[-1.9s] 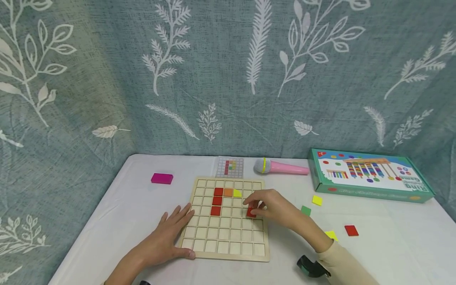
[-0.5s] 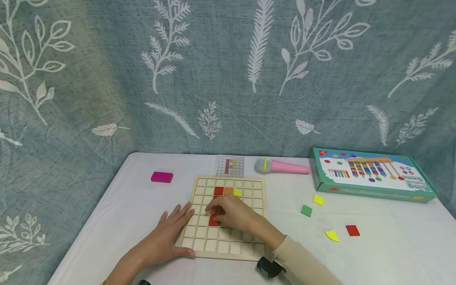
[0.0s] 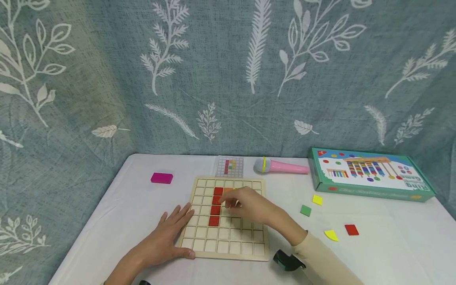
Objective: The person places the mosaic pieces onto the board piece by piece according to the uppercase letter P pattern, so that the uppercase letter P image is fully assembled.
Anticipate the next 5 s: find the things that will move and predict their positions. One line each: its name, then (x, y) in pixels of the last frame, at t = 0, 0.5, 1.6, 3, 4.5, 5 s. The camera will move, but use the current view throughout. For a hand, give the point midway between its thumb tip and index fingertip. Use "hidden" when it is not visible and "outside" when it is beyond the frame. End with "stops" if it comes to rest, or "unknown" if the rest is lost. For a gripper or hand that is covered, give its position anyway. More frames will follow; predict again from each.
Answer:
red square tile: (351, 230) (351, 230) (351, 230) (310, 210) (223, 225) (212, 233)
right hand: (215, 205) (262, 198) (332, 221) (294, 203) (209, 219) (198, 225)

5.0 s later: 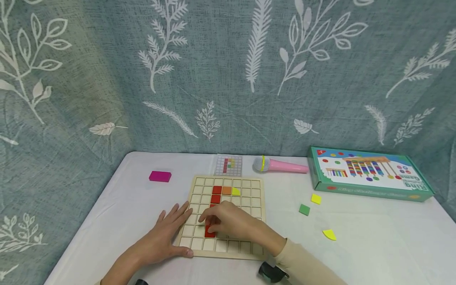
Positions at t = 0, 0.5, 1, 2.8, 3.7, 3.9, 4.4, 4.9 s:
green square tile: (304, 210) (304, 210) (304, 210) (304, 209) (277, 209) (267, 208) (245, 210) (230, 211)
right hand: (196, 224) (197, 225) (201, 222) (288, 204) (264, 200) (254, 199) (231, 202) (216, 204)

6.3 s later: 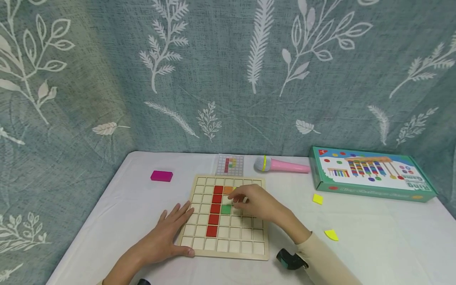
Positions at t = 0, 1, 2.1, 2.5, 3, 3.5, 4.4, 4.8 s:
yellow quarter-circle tile: (331, 234) (331, 234) (330, 232) (320, 228) (297, 220) (273, 211) (238, 210) (235, 210)
right hand: (223, 200) (293, 205) (313, 228) (304, 223) (284, 213) (261, 205) (224, 202) (222, 203)

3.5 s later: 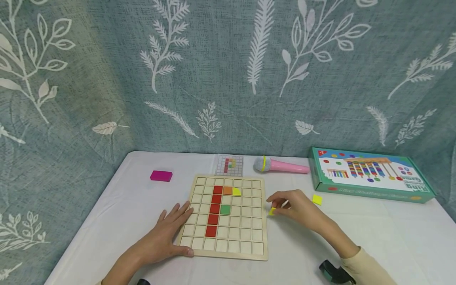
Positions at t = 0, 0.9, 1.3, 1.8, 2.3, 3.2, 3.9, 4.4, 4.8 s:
yellow quarter-circle tile: (272, 211) (237, 210) stops
yellow square tile: (317, 199) (317, 199) (317, 199) (317, 199) (317, 199) (317, 199) (320, 205) (318, 208) (298, 204)
right hand: (260, 205) (224, 202) (222, 203) (223, 203) (239, 197) (299, 197) (303, 202) (301, 204) (283, 197)

